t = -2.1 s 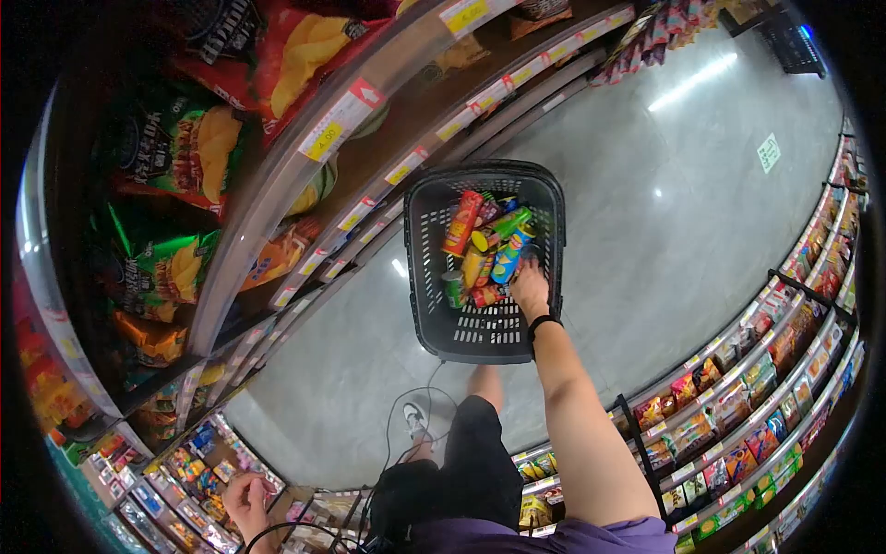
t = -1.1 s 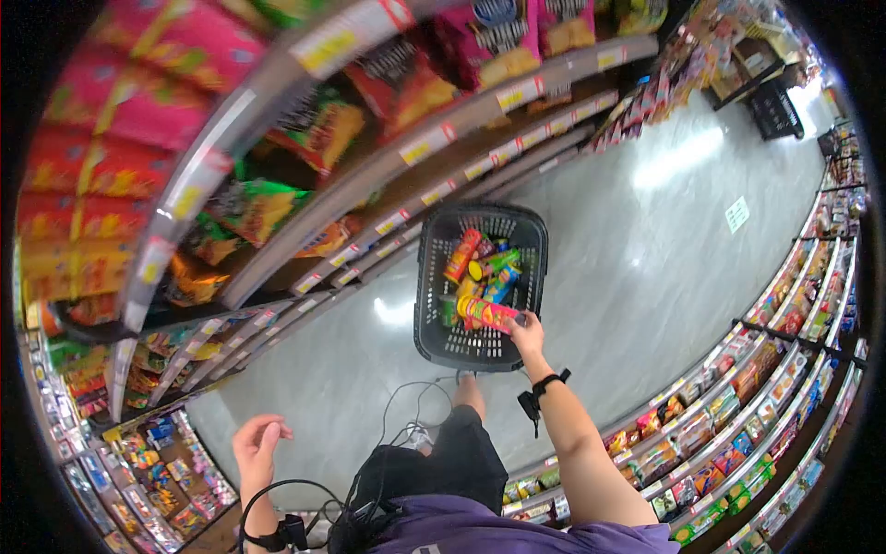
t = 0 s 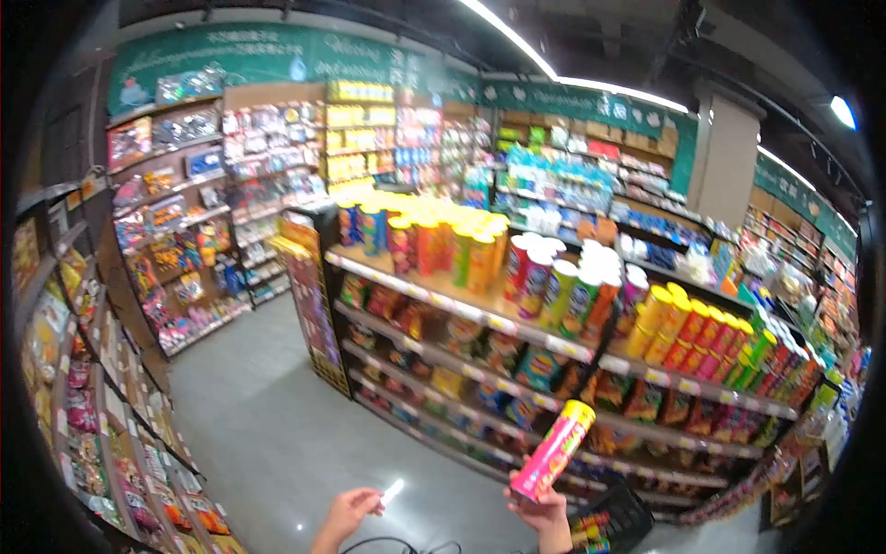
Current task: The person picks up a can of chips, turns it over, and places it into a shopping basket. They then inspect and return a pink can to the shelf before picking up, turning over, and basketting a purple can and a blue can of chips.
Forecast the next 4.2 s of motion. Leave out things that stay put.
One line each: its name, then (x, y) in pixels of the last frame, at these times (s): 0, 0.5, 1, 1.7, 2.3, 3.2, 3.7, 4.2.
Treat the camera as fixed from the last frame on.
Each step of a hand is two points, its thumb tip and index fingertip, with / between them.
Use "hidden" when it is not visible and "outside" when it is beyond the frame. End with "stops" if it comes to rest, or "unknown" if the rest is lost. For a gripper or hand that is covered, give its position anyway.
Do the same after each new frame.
pink chips can with yellow lid: (552, 452) (452, 421) (422, 343) (395, 320) (338, 290) (295, 285) (293, 265) (318, 253)
left hand: (376, 499)/(382, 497) (336, 475)/(343, 474) (326, 403)/(331, 401) (349, 349)/(354, 348) (321, 299)/(329, 289) (287, 277)/(304, 284) (281, 256)/(303, 261) (306, 244)/(327, 249)
right hand: (543, 500)/(528, 460) (446, 474)/(433, 437) (424, 384)/(406, 365) (394, 344)/(386, 338) (326, 308)/(333, 303) (313, 296)/(313, 289) (330, 274)/(328, 273) (356, 264)/(353, 263)

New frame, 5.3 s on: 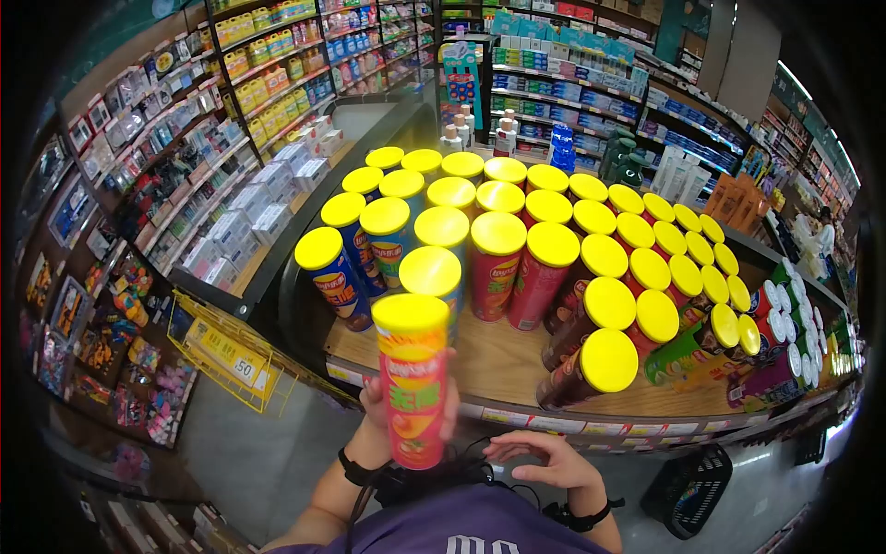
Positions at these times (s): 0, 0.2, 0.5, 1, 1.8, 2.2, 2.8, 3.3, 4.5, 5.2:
pink chips can with yellow lid: (414, 384) (442, 401) (455, 428) (475, 403) (525, 355) (526, 334) (534, 319) (532, 315) stops
left hand: (361, 383)/(453, 354) (387, 407)/(470, 395) (403, 430)/(485, 415) (418, 429)/(482, 375) (498, 391)/(498, 332) (512, 381)/(507, 339) (532, 369)/(520, 337) (524, 370)/(512, 325) (487, 500)/(503, 479) (518, 520)/(528, 513)
right hand: (513, 477)/(495, 441) (514, 473)/(507, 434) (501, 470)/(519, 410) (481, 442)/(508, 368) (556, 413)/(583, 364) (604, 458)/(622, 428) (620, 474)/(631, 452) (617, 477)/(625, 455) (636, 519)/(635, 511) outside

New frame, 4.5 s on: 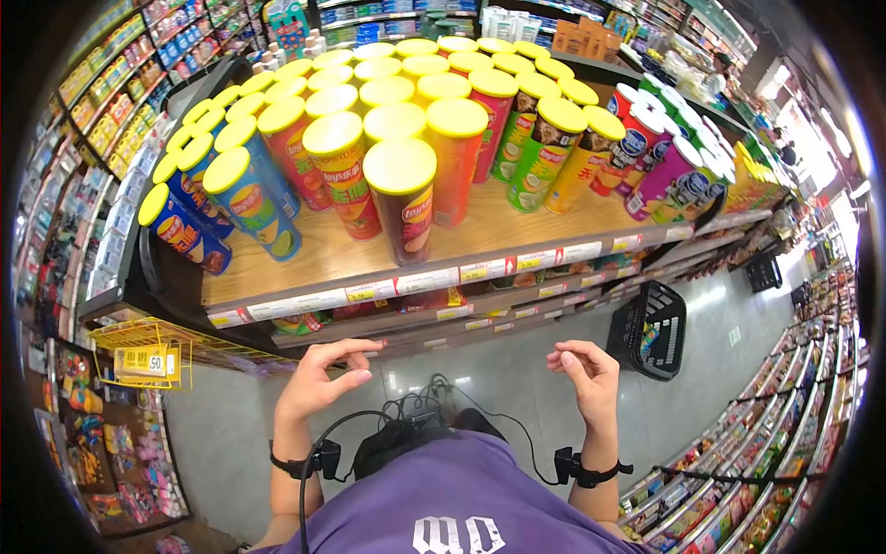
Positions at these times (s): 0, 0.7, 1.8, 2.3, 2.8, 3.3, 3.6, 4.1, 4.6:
left hand: (371, 378)/(379, 349) (425, 395)/(435, 384) (591, 361)/(587, 360) (522, 363)/(519, 367) (539, 335)/(537, 337) (550, 351)/(538, 355) (555, 359)/(546, 365) (547, 351)/(542, 355) (504, 367)/(494, 375)
right hand: (565, 354)/(559, 345) (597, 441)/(599, 428) (609, 479)/(606, 482) (644, 454)/(640, 455) (662, 392)/(658, 394) (653, 369)/(650, 370) (654, 359)/(654, 358) (645, 361)/(643, 359) (627, 370)/(628, 367)

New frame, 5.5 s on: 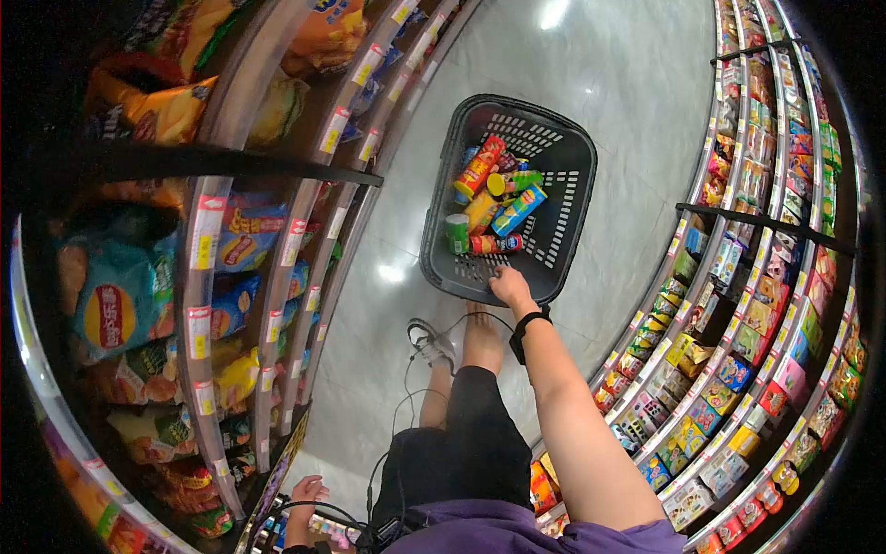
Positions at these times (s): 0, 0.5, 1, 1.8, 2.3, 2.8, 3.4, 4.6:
blue chips can with yellow lid: (518, 211) (518, 211) (516, 212) (506, 238) (460, 360) (271, 486) outside outside
left hand: (319, 482)/(320, 478) (318, 465)/(319, 459) (328, 461)/(329, 457) (351, 513)/(350, 503) outside/(333, 549) outside outside outside
right hand: (493, 278)/(496, 268) (532, 184)/(538, 181) (525, 200)/(535, 184) (499, 243)/(522, 217) (452, 401)/(455, 378) (288, 546)/(250, 530) unknown

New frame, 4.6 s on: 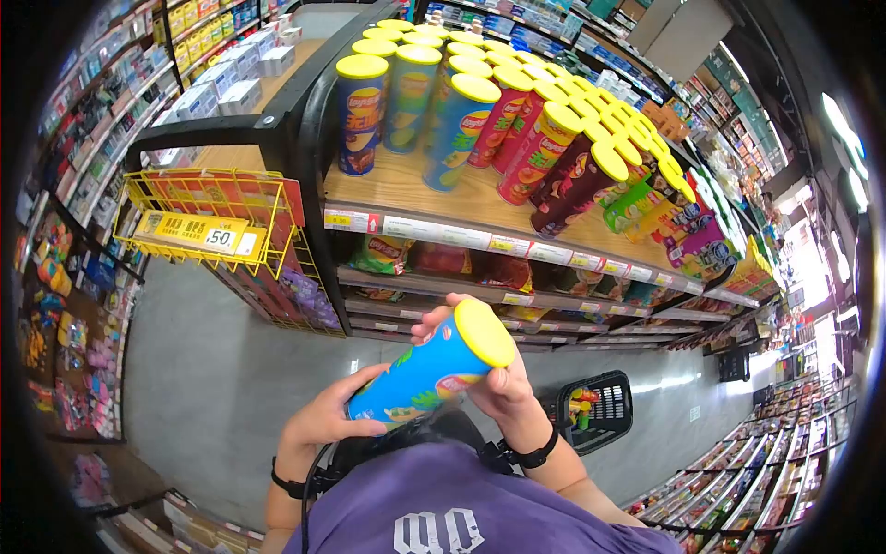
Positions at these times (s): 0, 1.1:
left hand: (387, 434)/(391, 369) (361, 380)/(374, 357)
right hand: (497, 378)/(448, 292) (528, 403)/(516, 364)

